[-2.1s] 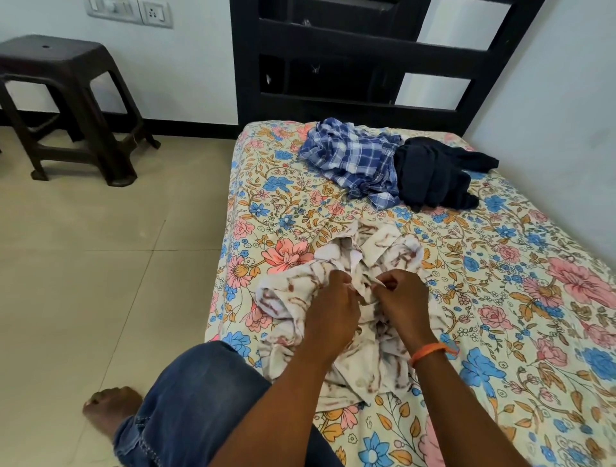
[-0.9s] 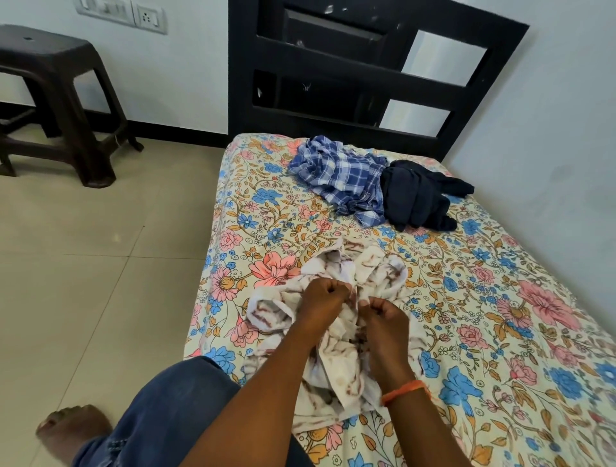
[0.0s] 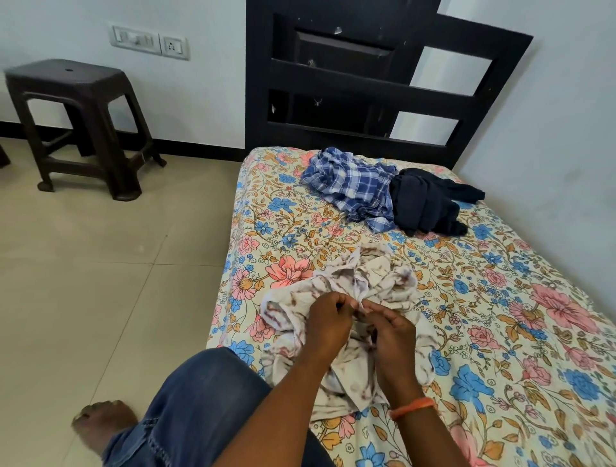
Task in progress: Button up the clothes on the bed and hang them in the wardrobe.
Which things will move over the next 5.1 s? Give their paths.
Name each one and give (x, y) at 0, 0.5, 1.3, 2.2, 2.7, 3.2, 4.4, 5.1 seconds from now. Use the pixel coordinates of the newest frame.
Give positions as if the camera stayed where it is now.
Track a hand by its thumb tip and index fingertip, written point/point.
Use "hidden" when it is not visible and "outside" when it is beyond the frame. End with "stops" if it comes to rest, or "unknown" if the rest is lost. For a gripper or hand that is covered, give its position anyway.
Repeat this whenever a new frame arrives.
white shirt with brown floral pattern: (354, 339) (352, 343) (350, 341) (352, 344) (351, 343) (372, 332) (388, 343) (316, 334)
left hand: (350, 301)/(357, 309) (353, 303)/(362, 313) (355, 306)/(358, 307) (350, 299)/(347, 321) (354, 304)/(355, 320) (361, 341)/(345, 347) (336, 201)/(318, 185) (274, 256)/(264, 267)
right hand: (367, 311)/(363, 302) (360, 316)/(363, 308) (355, 317)/(362, 309) (361, 312)/(360, 309) (363, 316)/(365, 308) (393, 238)/(394, 244) (456, 226)/(457, 232) (356, 277)/(361, 284)

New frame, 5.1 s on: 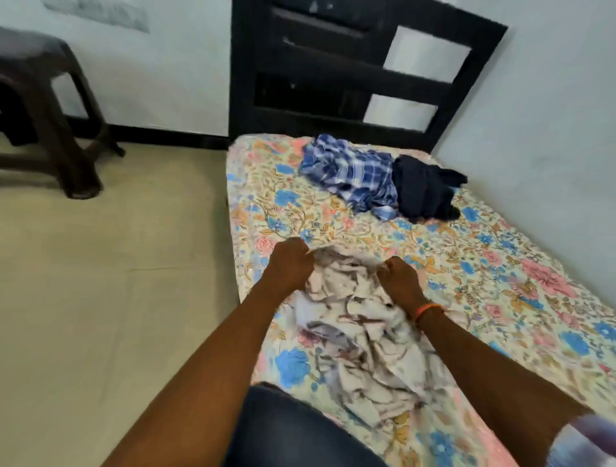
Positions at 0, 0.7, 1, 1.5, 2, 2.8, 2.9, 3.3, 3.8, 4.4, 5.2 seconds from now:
white shirt with brown floral pattern: (361, 332) (377, 327) stops
left hand: (309, 257)/(302, 269) outside unknown
right hand: (382, 270)/(389, 276) (543, 161)/(572, 132) unknown

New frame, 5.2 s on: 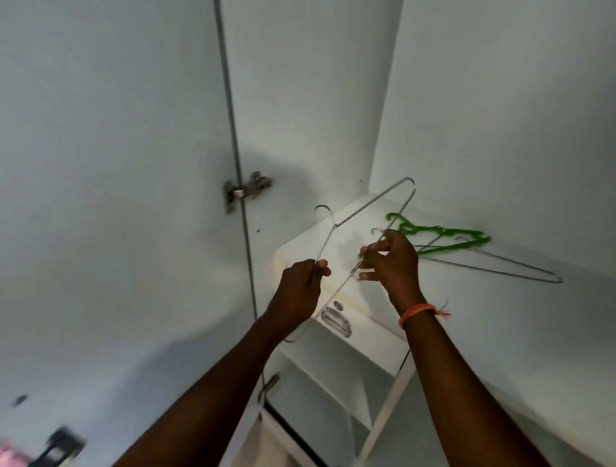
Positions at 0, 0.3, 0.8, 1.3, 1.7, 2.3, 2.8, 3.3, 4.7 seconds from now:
thin metal wire hanger: (348, 246) (263, 330) outside outside hidden hidden outside hidden hidden
left hand: (321, 259)/(329, 277) (227, 345)/(207, 374) outside unknown
right hand: (362, 252)/(379, 233) (251, 303)/(256, 290) outside outside unknown

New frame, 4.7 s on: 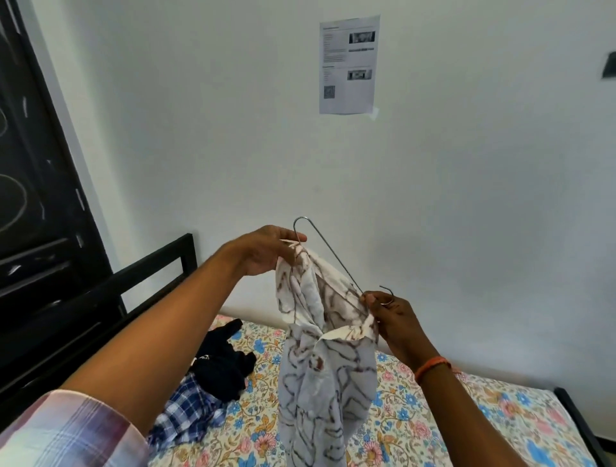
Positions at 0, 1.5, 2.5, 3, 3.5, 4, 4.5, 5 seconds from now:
white shirt with brown floral pattern: (325, 376) (365, 420) (456, 456) outside outside hidden hidden hidden
thin metal wire hanger: (332, 289) (393, 298) (486, 321) (601, 388) hidden hidden hidden hidden
left hand: (292, 264)/(306, 246) (382, 279)/(362, 278) (443, 398)/(425, 405) (482, 404)/(471, 380) unknown
right hand: (367, 296)/(359, 302) (384, 301)/(397, 306) (474, 306)/(482, 306) (594, 369)/(604, 366) unknown

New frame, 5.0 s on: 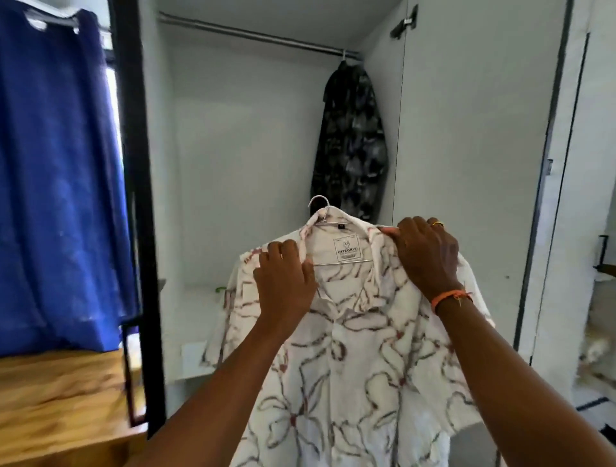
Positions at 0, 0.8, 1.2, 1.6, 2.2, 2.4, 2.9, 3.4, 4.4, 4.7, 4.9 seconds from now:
white shirt with brown floral pattern: (342, 385) (325, 199) (318, 158) (316, 144) (328, 148) (330, 149) (332, 149) (328, 163) (328, 163) hidden hidden
thin metal wire hanger: (329, 231) (316, 115) (315, 82) (316, 71) (320, 76) hidden hidden hidden hidden hidden hidden
left hand: (305, 263)/(292, 253) (310, 140)/(308, 155) (312, 130)/(308, 137) (308, 125)/(303, 123) (324, 132)/(317, 129) (327, 145)/(322, 141) (351, 157)/(342, 141) (349, 171)/(350, 165) (229, 334)/(230, 330) (210, 379)/(212, 373) (203, 413)/(207, 404)
right hand: (389, 227)/(408, 240) (342, 111)/(350, 111) (337, 81)/(343, 77) (338, 64)/(342, 60) (343, 74)/(348, 65) (347, 95)/(356, 81) (364, 134)/(366, 128) (385, 153)/(378, 150) (251, 318)/(250, 321) (215, 365)/(213, 368) (202, 404)/(200, 409)

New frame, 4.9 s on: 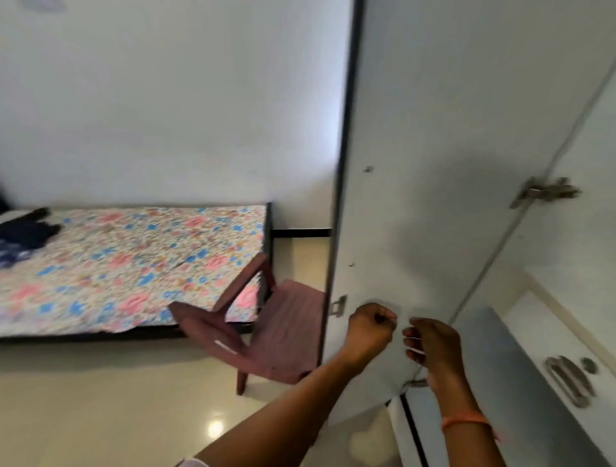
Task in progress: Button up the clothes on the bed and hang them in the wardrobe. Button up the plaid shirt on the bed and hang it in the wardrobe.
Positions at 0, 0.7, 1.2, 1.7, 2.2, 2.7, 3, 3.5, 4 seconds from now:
blue plaid shirt: (12, 253) (12, 253) (12, 253) (12, 253) (12, 253) (12, 253) outside (5, 267) (17, 277)
left hand: (388, 321)/(396, 320) (154, 301)/(160, 300) (10, 259)/(16, 258) outside outside (5, 289)/outside (0, 290)/outside (35, 273)/(34, 274) (37, 287)/(35, 290)
right hand: (413, 324)/(408, 324) (208, 293)/(204, 291) (62, 245)/(61, 247) outside outside outside outside (45, 268)/(51, 268) (5, 283)/(5, 278)

